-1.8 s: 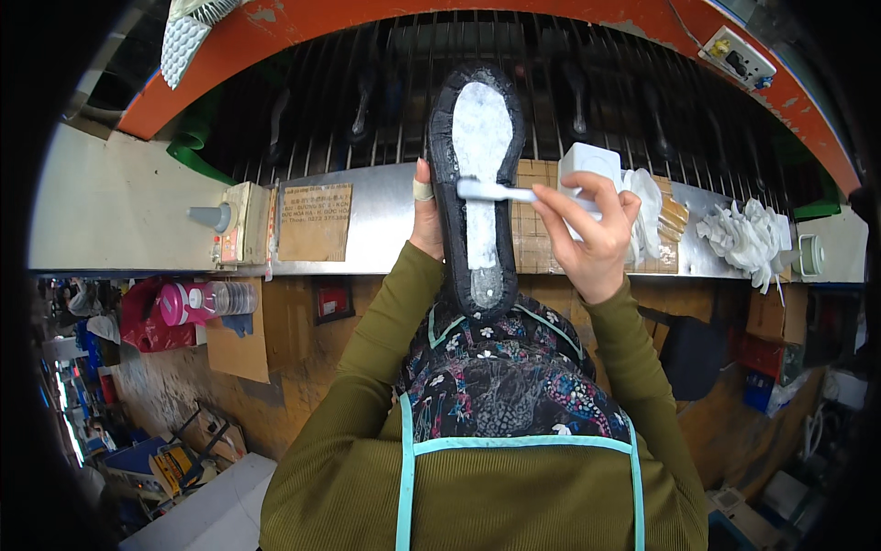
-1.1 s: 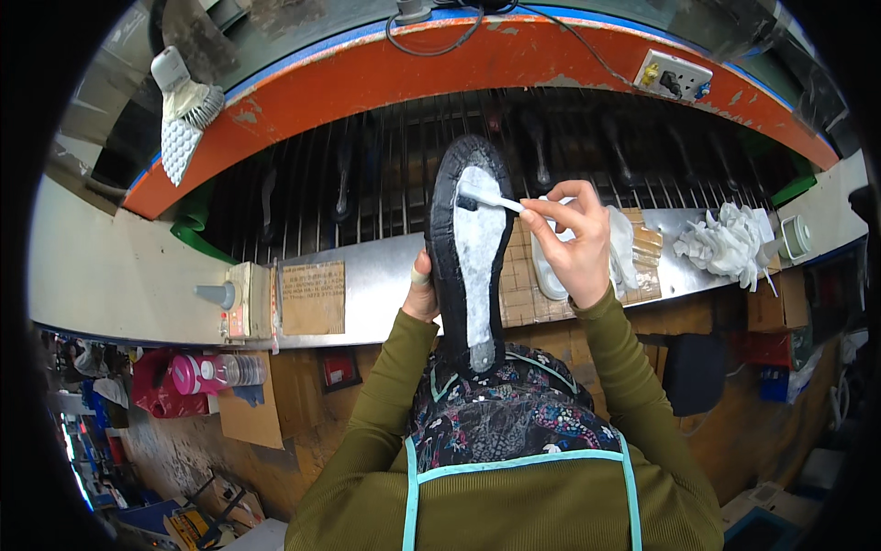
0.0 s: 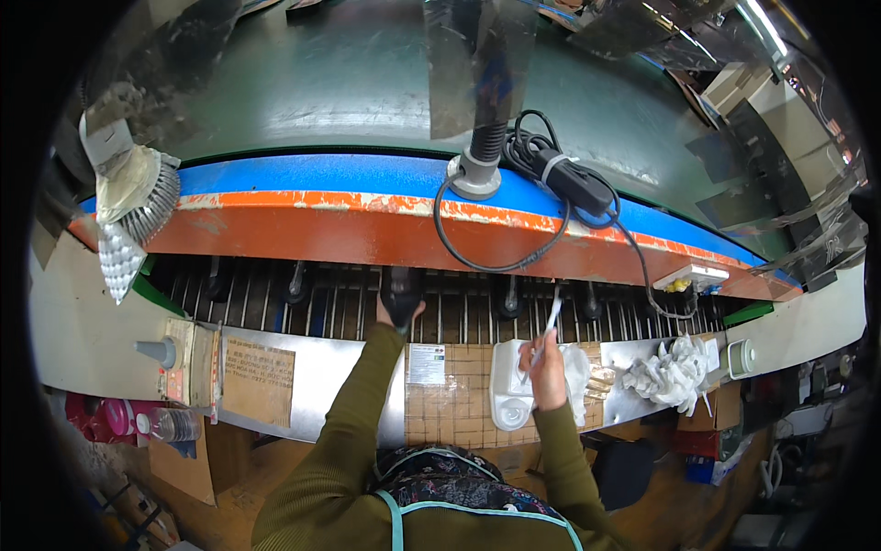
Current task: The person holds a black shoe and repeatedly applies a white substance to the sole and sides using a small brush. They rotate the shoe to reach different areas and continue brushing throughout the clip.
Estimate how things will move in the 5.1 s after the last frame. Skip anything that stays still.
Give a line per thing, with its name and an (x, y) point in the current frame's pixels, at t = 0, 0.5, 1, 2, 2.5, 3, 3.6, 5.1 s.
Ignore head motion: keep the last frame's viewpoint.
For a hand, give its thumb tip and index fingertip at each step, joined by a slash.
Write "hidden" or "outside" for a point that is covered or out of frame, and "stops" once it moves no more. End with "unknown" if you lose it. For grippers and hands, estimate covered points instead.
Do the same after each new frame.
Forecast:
black shoe with blue-marked insole: (509, 295) (501, 304) (495, 350) (306, 447) (444, 470) (494, 471) (481, 504) (496, 480)
small white brush: (553, 314) (552, 310) (550, 305) (524, 412) (534, 420) (524, 489) (526, 430) (529, 495)
left hand: (392, 280)/(406, 280) (373, 334)/(385, 330) (418, 381)/(453, 373) (346, 516)/(276, 421) (442, 470)/(401, 450) (480, 455)/(471, 454) (469, 479)/(468, 495) (482, 457)/(482, 463)
right hand: (553, 331)/(536, 346) (485, 305)/(504, 284) (535, 338)/(537, 325) (529, 413)/(532, 413) (538, 429)/(536, 426) (533, 498)/(540, 488) (539, 448)/(547, 433) (540, 497)/(546, 490)

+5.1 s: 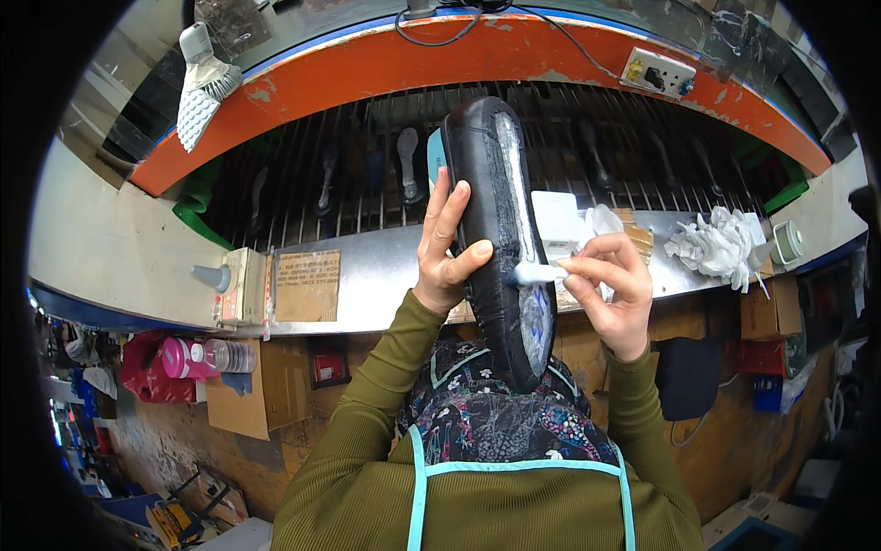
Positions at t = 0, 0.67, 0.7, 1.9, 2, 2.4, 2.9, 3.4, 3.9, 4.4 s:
black shoe with blue-marked insole: (501, 241) (494, 251) (493, 251) (488, 232) (490, 232) (508, 233) (525, 235) (537, 243) (546, 275) (486, 283)
small white brush: (548, 273) (554, 307) (553, 303) (546, 270) (549, 272) (568, 276) (584, 266) (570, 244) (553, 235) (576, 264)
left hand: (496, 248)/(485, 225) (502, 247)/(492, 222) (502, 250)/(492, 225) (492, 234)/(480, 188) (494, 232)/(480, 184) (502, 225)/(487, 169) (520, 228)/(498, 164) (543, 294)/(536, 213) (549, 352)/(567, 304) (476, 344)/(497, 295)
right hand: (563, 279)/(563, 261) (565, 320)/(568, 302) (564, 319)/(567, 300) (559, 276)/(555, 261) (562, 279)/(559, 264) (580, 283)/(577, 267) (595, 275)/(595, 259) (579, 251)/(578, 234) (562, 237)/(560, 220) (582, 275)/(582, 269)

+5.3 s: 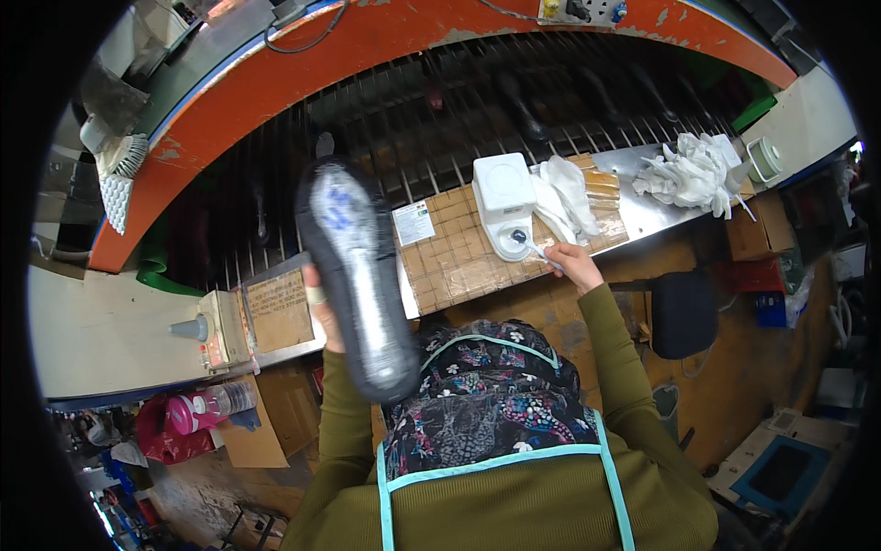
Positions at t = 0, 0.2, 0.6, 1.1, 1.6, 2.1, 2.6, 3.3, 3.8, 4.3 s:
black shoe with blue-marked insole: (357, 278) (421, 253) (456, 232) (442, 241) (427, 242) (425, 247) (433, 247) (427, 255) (409, 266) (401, 256)
small white brush: (537, 251) (525, 213) (494, 208) (470, 127) (465, 165) (469, 184) (479, 214) (480, 242) (472, 270) (459, 252)
left hand: (298, 273)/(360, 242) (376, 248)/(402, 224) (439, 269)/(438, 202) (438, 285)/(429, 213) (414, 262)/(419, 203) (398, 240)/(419, 201) (400, 232)/(422, 206) (387, 242)/(413, 224) (382, 264)/(392, 239) (376, 256)/(382, 228)
right hand: (543, 250)/(542, 256) (543, 227)/(544, 218) (515, 222)/(513, 205) (495, 147)/(495, 128) (485, 176)/(479, 156) (489, 189)/(484, 172) (507, 213)/(500, 199) (505, 252)/(500, 240) (491, 280)/(490, 265) (480, 259)/(475, 245)

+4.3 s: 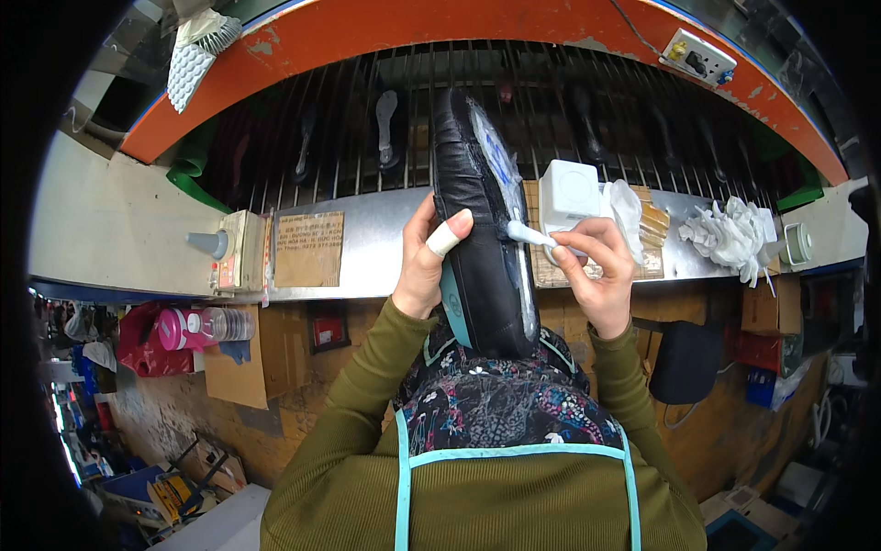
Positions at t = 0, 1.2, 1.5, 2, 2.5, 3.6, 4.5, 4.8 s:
black shoe with blue-marked insole: (485, 225) (493, 222) (497, 236) (477, 271) (452, 313) (465, 208) (428, 114) (468, 86)
small white brush: (538, 238) (555, 285) (560, 278) (547, 265) (527, 267) (517, 169) (554, 172) (554, 120)
left hand: (464, 216)/(470, 192) (468, 168)/(485, 174) (486, 172)/(511, 185) (509, 211)/(546, 223) (529, 277)/(576, 292) (416, 207)/(463, 199) (397, 172)/(418, 163) (356, 195)/(363, 185)
right hand: (556, 251)/(556, 236) (566, 294)/(566, 279) (572, 284)/(571, 269) (560, 265)/(553, 251) (539, 260)/(525, 246) (539, 187)/(541, 176) (518, 178)/(532, 177) (510, 114)/(538, 117)

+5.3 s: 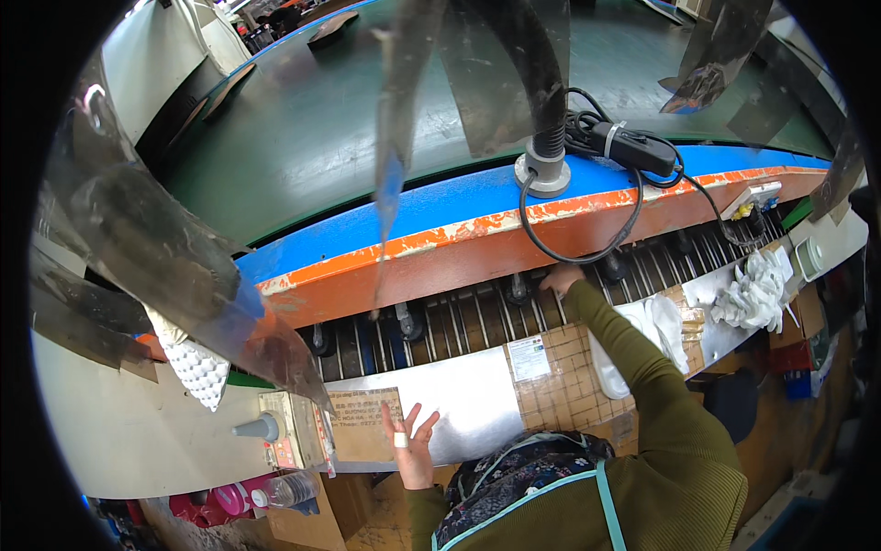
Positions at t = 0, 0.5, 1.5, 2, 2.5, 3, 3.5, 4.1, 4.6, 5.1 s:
black shoe with grey insole: hidden hidden (463, 448) (390, 456) (530, 438) (570, 445) (579, 448) (574, 452) stops
small white brush: hidden hidden (638, 383) (628, 379) (631, 389) (623, 417) (662, 336) (640, 388) (646, 469) (799, 433)
left hand: (394, 425)/(384, 405) (413, 417)/(401, 394) (474, 508)/(435, 412) (455, 441)/(374, 416) (526, 423)/(506, 412) (562, 433)/(561, 445) (573, 438)/(576, 460) (564, 442)/(566, 453) (568, 438)/(558, 456) (574, 439)/(568, 454)
right hand: (542, 286)/(559, 245) (592, 250)/(611, 210) (647, 393)/(649, 390) (639, 386)/(642, 388) (635, 407)/(640, 402) (628, 433)/(639, 419) (666, 356)/(681, 338) (661, 395)/(659, 379) (658, 463)/(676, 455) (786, 447)/(741, 440)

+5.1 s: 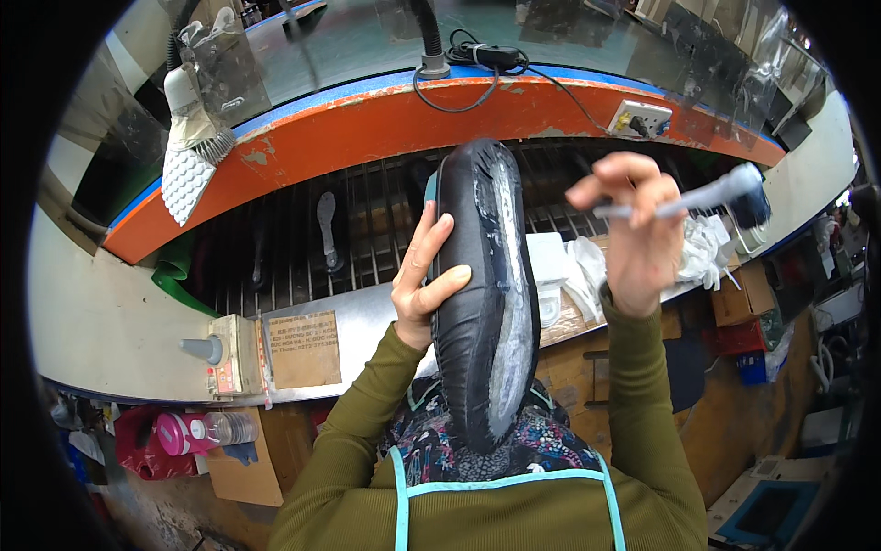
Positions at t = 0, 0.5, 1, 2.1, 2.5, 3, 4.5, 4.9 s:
black shoe with grey insole: (483, 293) (482, 314) (466, 294) (468, 295) (464, 283) (464, 280) (453, 272) (429, 269)
small white brush: (686, 202) (564, 172) (582, 218) (511, 244) (509, 258) (506, 216) (502, 217) (512, 298)
left hand: (481, 286)/(468, 273) (480, 307)/(472, 293) (463, 292)/(444, 280) (461, 297)/(449, 284) (457, 285)/(447, 274) (452, 282)/(438, 263) (443, 272)/(435, 265) (431, 272)/(422, 269)
right hand: (676, 215)/(625, 225) (568, 195)/(534, 221) (568, 249)/(550, 238) (534, 255)/(532, 234) (535, 266)/(532, 246) (535, 229)/(532, 209) (530, 234)/(527, 216) (531, 310)/(525, 296)

